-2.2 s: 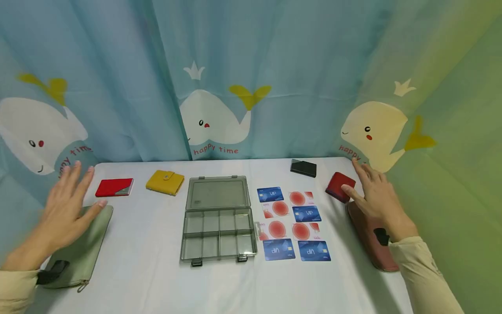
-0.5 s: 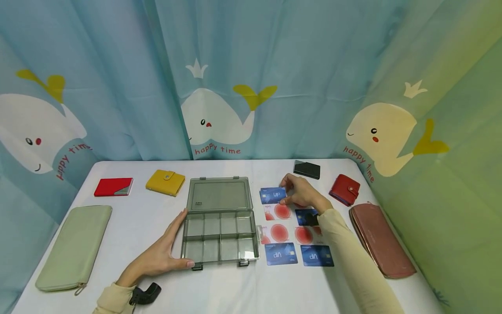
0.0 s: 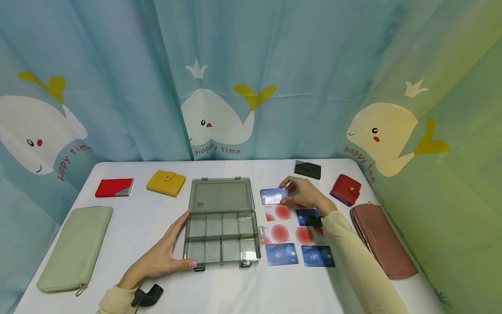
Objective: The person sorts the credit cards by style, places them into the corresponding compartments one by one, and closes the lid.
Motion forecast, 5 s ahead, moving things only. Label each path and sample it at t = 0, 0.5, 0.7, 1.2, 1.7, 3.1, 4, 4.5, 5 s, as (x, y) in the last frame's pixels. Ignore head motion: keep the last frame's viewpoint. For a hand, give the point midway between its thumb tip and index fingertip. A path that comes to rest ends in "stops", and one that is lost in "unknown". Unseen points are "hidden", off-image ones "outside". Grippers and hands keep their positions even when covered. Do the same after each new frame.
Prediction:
blue VIP card: (273, 196) (275, 195) (281, 190) (251, 218) (210, 247) (206, 252) stops
blue VIP card: (307, 217) (307, 217) (307, 217) (307, 217) (307, 217) (310, 217) (312, 216) (320, 210) (285, 209)
right hand: (290, 196) (293, 193) (298, 190) (272, 218) (229, 246) (329, 218) (331, 218) (340, 209) (308, 210)

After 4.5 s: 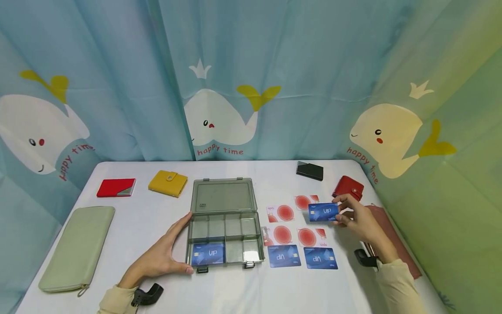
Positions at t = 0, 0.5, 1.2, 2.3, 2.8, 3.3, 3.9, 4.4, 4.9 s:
blue VIP card: (323, 212) (288, 211) (211, 248) (208, 254) stops
right hand: (343, 211) (311, 212) (231, 245) (300, 252) (302, 257) (302, 258) (304, 258) (302, 261) (306, 250)

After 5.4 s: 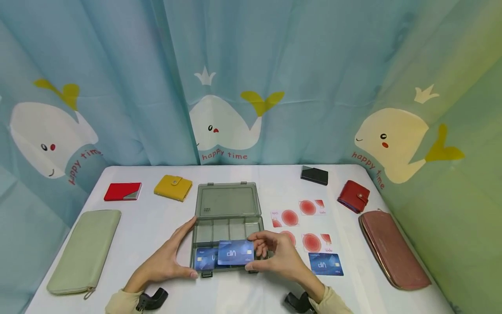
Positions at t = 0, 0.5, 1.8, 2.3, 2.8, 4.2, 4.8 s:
blue VIP card: (236, 252) (213, 255) (210, 259) stops
blue VIP card: (325, 264) (325, 264) (326, 264) (325, 263) (327, 263) (239, 243) (223, 250)
right hand: (257, 253) (231, 255) (343, 260) (345, 265) (348, 264) (263, 241) (245, 247)

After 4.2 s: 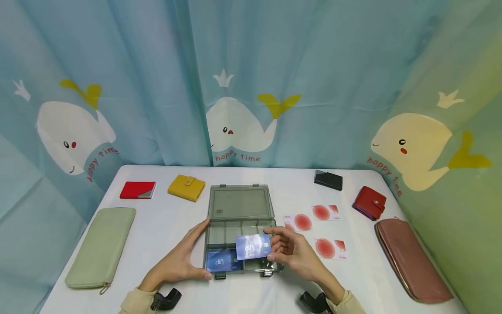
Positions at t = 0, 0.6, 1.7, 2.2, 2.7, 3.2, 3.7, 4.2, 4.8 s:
blue VIP card: (253, 246) (237, 252) (225, 260) stops
white card with red circle: (325, 212) (325, 212) (325, 212) (326, 214) (328, 216) (320, 207) (269, 246) (261, 258) (261, 258)
right hand: (276, 244) (258, 250) (346, 214) (343, 218) (348, 216) (339, 209) (290, 245) (283, 255) (318, 222)

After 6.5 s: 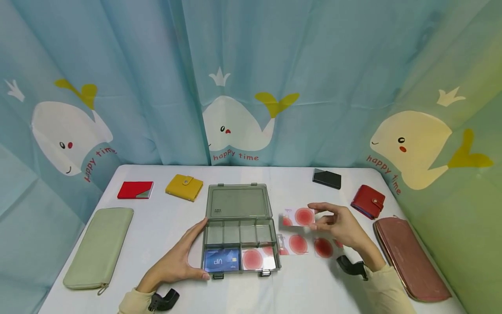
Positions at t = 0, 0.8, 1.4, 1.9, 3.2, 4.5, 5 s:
white card with red circle: (299, 217) (259, 253) (259, 259) (259, 259) (259, 259) hidden hidden
white card with red circle: (293, 244) (293, 244) (293, 244) (292, 245) (294, 228) (258, 259) (258, 259)
right hand: (319, 218) (281, 251) (301, 231) (306, 243) (309, 228) (312, 234) (342, 250)

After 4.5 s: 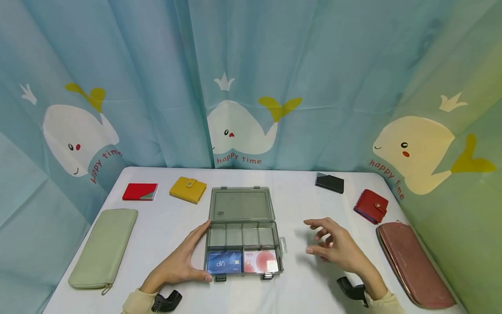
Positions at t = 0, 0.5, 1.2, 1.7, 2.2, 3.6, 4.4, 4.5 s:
white card with red circle: (327, 253) (331, 251) (333, 251) (329, 250) (298, 244) (260, 261) stops
right hand: (315, 237) (345, 254) (350, 251) (345, 246) (315, 245) (290, 239) (293, 200) (295, 199)

